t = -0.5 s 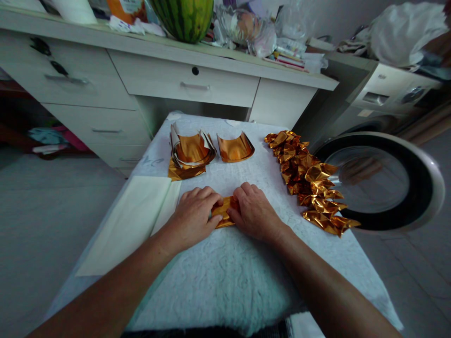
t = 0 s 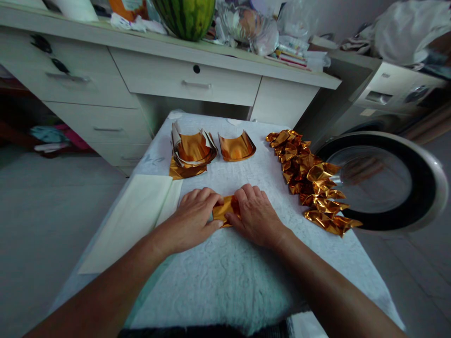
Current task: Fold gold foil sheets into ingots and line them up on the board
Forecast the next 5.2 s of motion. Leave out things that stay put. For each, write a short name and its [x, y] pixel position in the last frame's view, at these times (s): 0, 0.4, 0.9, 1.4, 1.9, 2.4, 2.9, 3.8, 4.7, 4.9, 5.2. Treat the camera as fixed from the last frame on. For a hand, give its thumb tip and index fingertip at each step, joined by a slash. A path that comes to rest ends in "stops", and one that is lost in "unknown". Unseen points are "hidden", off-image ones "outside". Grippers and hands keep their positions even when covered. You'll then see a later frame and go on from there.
left hand: [220, 220]/[223, 208] [221, 221]/[223, 207] [220, 222]/[222, 206] [218, 219]/[222, 206] [216, 207]/[219, 206] [212, 213]/[219, 214] [214, 223]/[219, 220] [213, 227]/[220, 220] [217, 226]/[230, 206] [225, 237]/[229, 208] [225, 228]/[223, 225]
right hand: [227, 214]/[237, 204] [227, 214]/[236, 205] [219, 218]/[233, 204] [226, 225]/[221, 221] [224, 252]/[219, 225] [220, 269]/[216, 228] [223, 270]/[219, 229] [246, 254]/[242, 226] [255, 224]/[239, 217] [250, 222]/[242, 220] [249, 218]/[241, 218]

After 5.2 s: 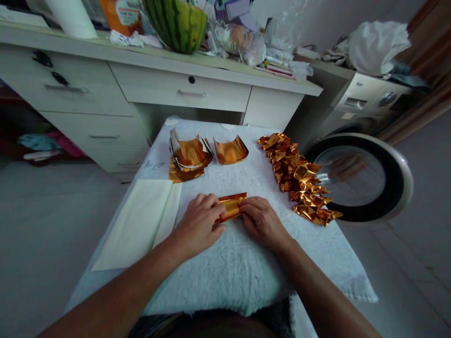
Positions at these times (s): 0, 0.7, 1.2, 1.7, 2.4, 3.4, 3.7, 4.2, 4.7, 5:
left hand: [223, 225]/[221, 222] [222, 217]/[222, 222] [218, 217]/[219, 223] [214, 216]/[211, 223] [209, 217]/[207, 224] [211, 216]/[211, 217] [215, 216]/[210, 224] stops
right hand: [244, 215]/[237, 215] [243, 215]/[243, 218] [244, 212]/[244, 215] [243, 210]/[246, 215] stops

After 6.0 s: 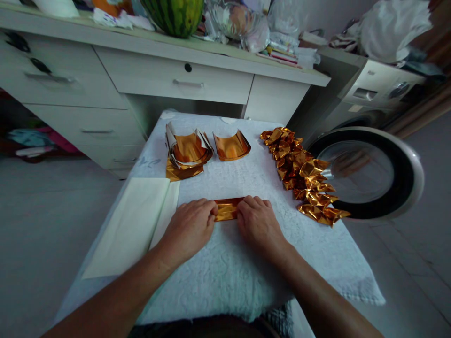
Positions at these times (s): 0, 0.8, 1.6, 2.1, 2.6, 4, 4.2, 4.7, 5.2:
left hand: [210, 216]/[215, 218] [213, 218]/[214, 218] [212, 219]/[215, 219] [213, 216]/[214, 217] [217, 218]/[212, 218] [210, 216]/[213, 203] [209, 216]/[214, 205] [216, 212]/[214, 211] [216, 198]/[212, 200]
right hand: [240, 211]/[238, 216] [234, 213]/[239, 206] [259, 212]/[256, 201] [234, 211]/[228, 214] [230, 214]/[226, 210] [252, 213]/[244, 181] [252, 213]/[245, 191] [248, 206]/[249, 205] [248, 199]/[250, 202]

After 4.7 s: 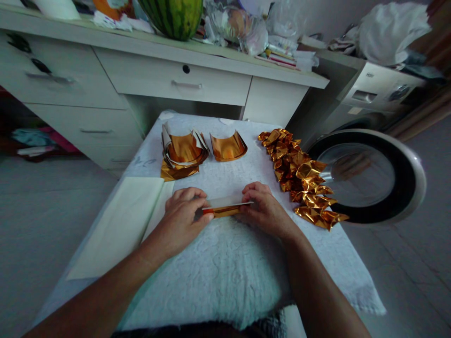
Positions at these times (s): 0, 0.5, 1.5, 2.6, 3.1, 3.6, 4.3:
gold foil sheet: [226, 207] [224, 207] [227, 210] [220, 196] [220, 210] [221, 216] [222, 213]
left hand: [210, 213]/[208, 212] [209, 199]/[206, 200] [223, 214]/[232, 206] [205, 196]/[205, 199] [206, 205]/[200, 185] [206, 214]/[218, 210] [229, 233]/[231, 216]
right hand: [243, 208]/[244, 207] [241, 200]/[244, 204] [235, 200]/[237, 201] [247, 190]/[240, 185] [238, 200]/[244, 191] [236, 207]/[237, 200] [245, 212]/[236, 202]

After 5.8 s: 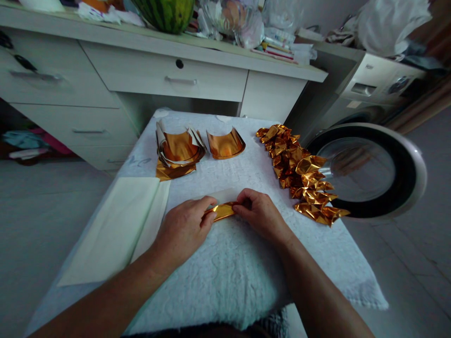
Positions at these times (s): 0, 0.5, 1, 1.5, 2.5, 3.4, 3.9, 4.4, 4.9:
left hand: [212, 212]/[216, 206] [212, 211]/[210, 213] stops
right hand: [236, 208]/[237, 209] [238, 208]/[235, 195] [238, 205]/[236, 198] [235, 203]/[237, 201] [236, 206]/[236, 198] [232, 206]/[233, 205] [232, 205]/[233, 203] [233, 202]/[234, 203] [235, 202]/[236, 194]

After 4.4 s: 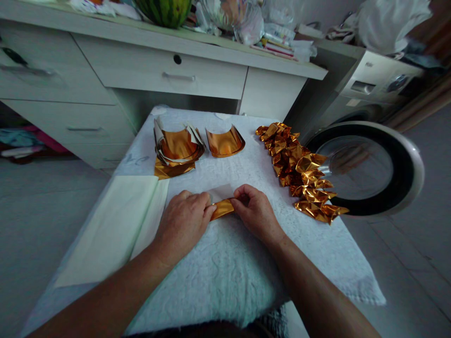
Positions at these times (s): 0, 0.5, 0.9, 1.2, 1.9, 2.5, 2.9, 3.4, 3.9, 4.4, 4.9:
left hand: [211, 207]/[206, 213] [215, 208]/[207, 213] [213, 208]/[207, 214] [210, 209]/[206, 212] [208, 208]/[209, 209] [207, 209]/[212, 207] [210, 214]/[218, 216] [219, 227]/[227, 217] [221, 233]/[224, 221] [203, 237]/[207, 236] [203, 231]/[212, 216]
right hand: [232, 201]/[233, 201] [235, 200]/[235, 193] [236, 201]/[235, 192] [236, 200]/[236, 190] [233, 200]/[229, 204] [230, 203]/[230, 203] [230, 202]/[230, 203] [239, 202]/[229, 204] [233, 208]/[230, 203] [222, 209]/[230, 203] [216, 210]/[230, 202]

